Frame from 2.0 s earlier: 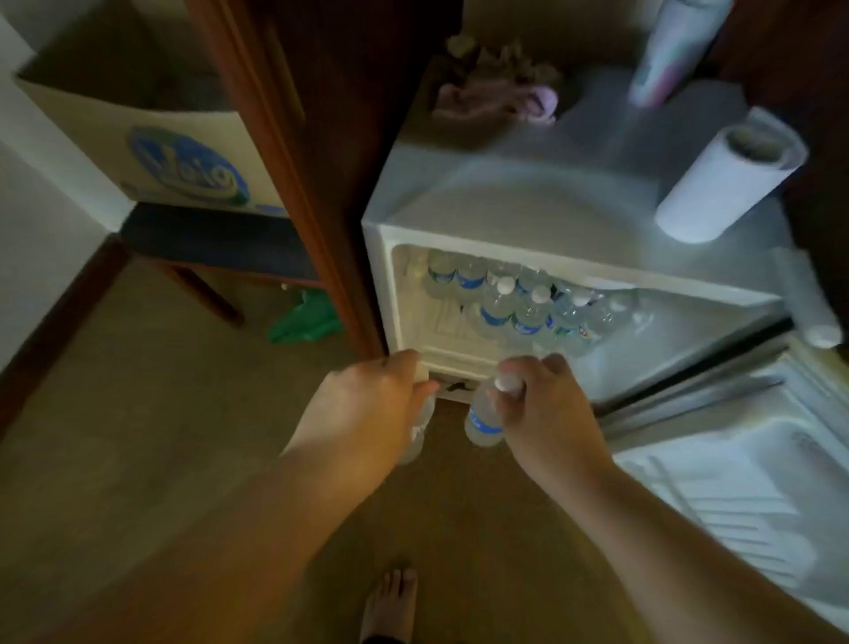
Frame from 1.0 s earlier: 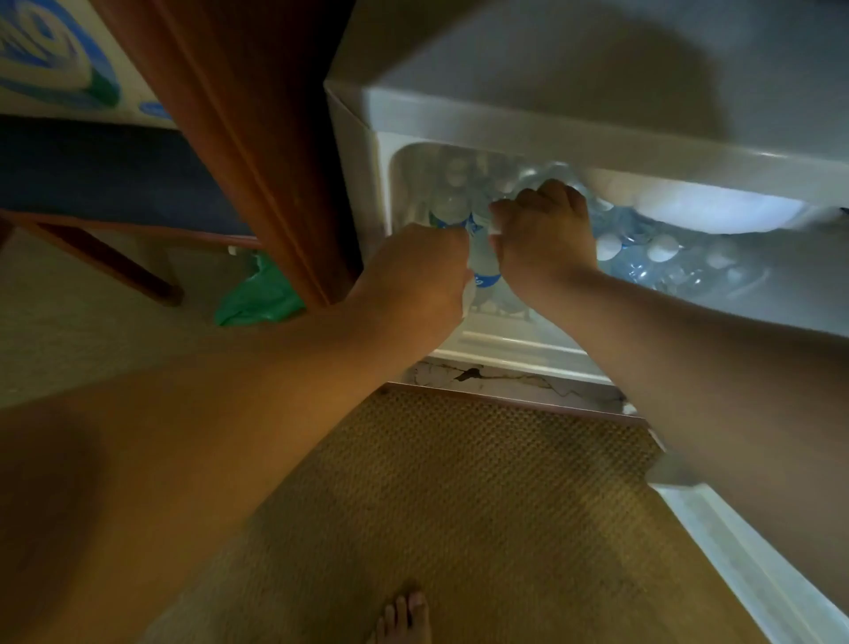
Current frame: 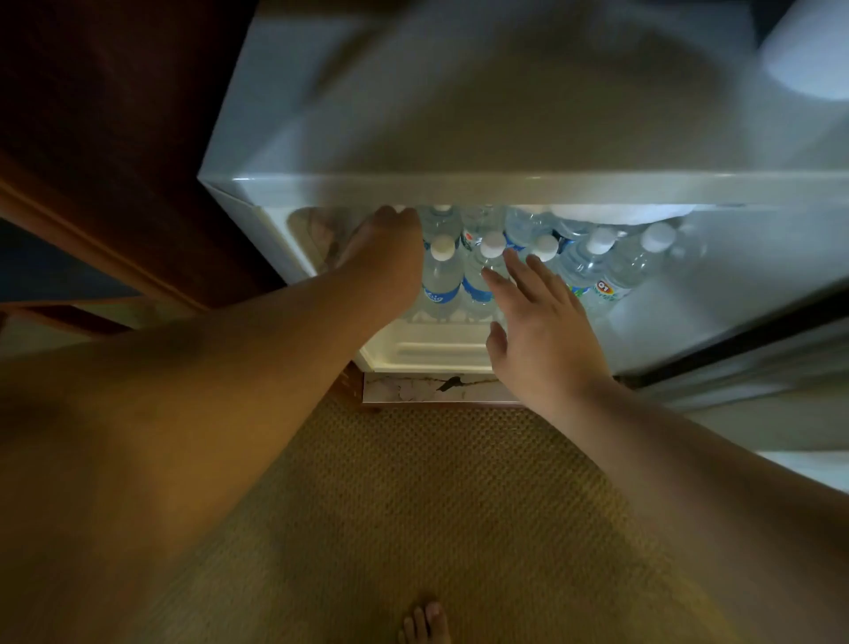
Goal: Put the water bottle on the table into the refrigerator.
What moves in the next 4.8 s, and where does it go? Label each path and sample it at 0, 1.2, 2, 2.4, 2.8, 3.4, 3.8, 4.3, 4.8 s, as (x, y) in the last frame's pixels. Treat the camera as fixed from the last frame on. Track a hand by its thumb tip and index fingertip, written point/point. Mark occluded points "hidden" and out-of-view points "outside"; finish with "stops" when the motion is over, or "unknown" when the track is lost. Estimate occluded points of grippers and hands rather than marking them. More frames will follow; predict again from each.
ribbed water bottle with blue-green label: hidden hidden hidden hidden hidden hidden outside outside (714, 431)

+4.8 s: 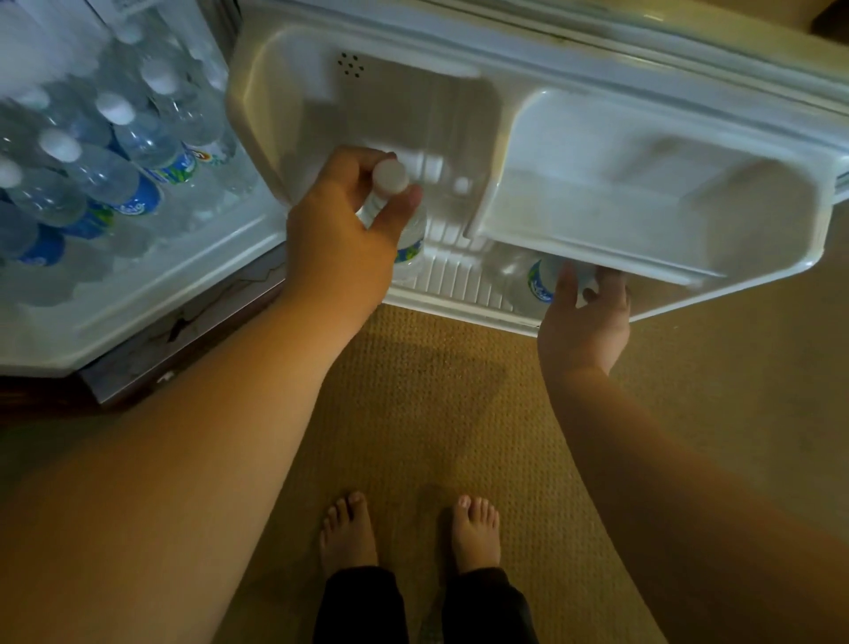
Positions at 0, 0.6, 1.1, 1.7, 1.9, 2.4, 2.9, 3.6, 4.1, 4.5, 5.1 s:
ribbed water bottle with blue-green label: (398, 226) (458, 267) (491, 270) (524, 266) (512, 268) stops
water bottle with blue-green label: (550, 279) (560, 285) (569, 280) (578, 273) (548, 273) stops
water bottle with blue-green label: hidden hidden hidden hidden hidden hidden hidden hidden hidden (211, 188) (332, 235)
water bottle with wide blue label: hidden hidden hidden hidden hidden hidden hidden hidden hidden (424, 167) (396, 229)
left hand: (342, 461)/(344, 432) (482, 240)/(461, 225) (523, 275)/(483, 235) (559, 284)/(511, 243) (536, 321)/(463, 273) unknown
right hand: (572, 264)/(589, 266) (578, 278)/(597, 272) (562, 293)/(599, 271) (559, 283)/(601, 263) (569, 313)/(604, 277) unknown

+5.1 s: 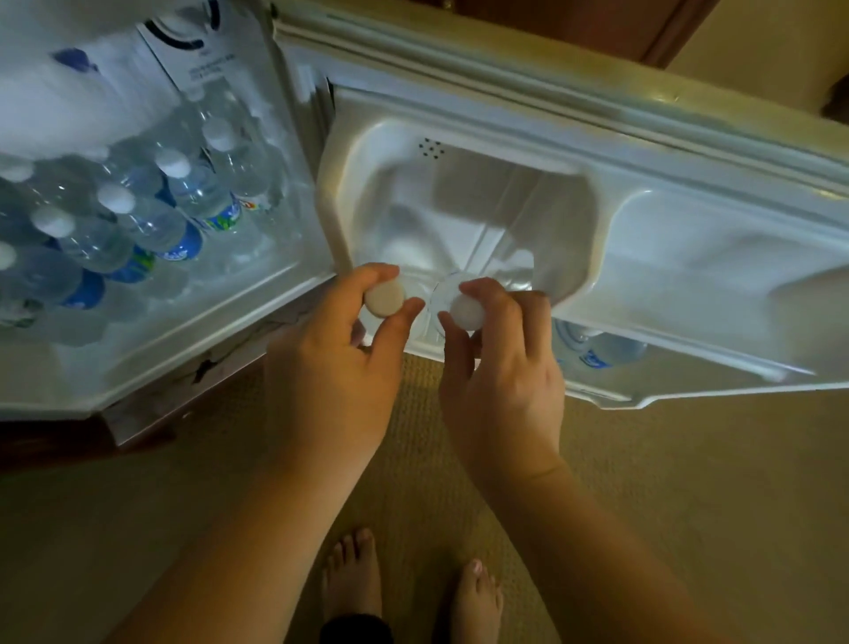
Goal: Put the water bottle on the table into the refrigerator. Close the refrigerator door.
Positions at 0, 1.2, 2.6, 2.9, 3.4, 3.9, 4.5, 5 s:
water bottle with blue-green label: (389, 305) (406, 285) (292, 300) (292, 300) (292, 300) hidden hidden hidden
white mini refrigerator door: (597, 239) (597, 239) (459, 421) (321, 500) (85, 487) outside outside outside
left hand: (416, 304)/(386, 269) (423, 323)/(406, 247) outside outside outside outside outside outside
right hand: (458, 316)/(470, 293) (463, 374)/(477, 294) (422, 316)/(497, 189) (91, 507)/(295, 234) outside outside outside outside

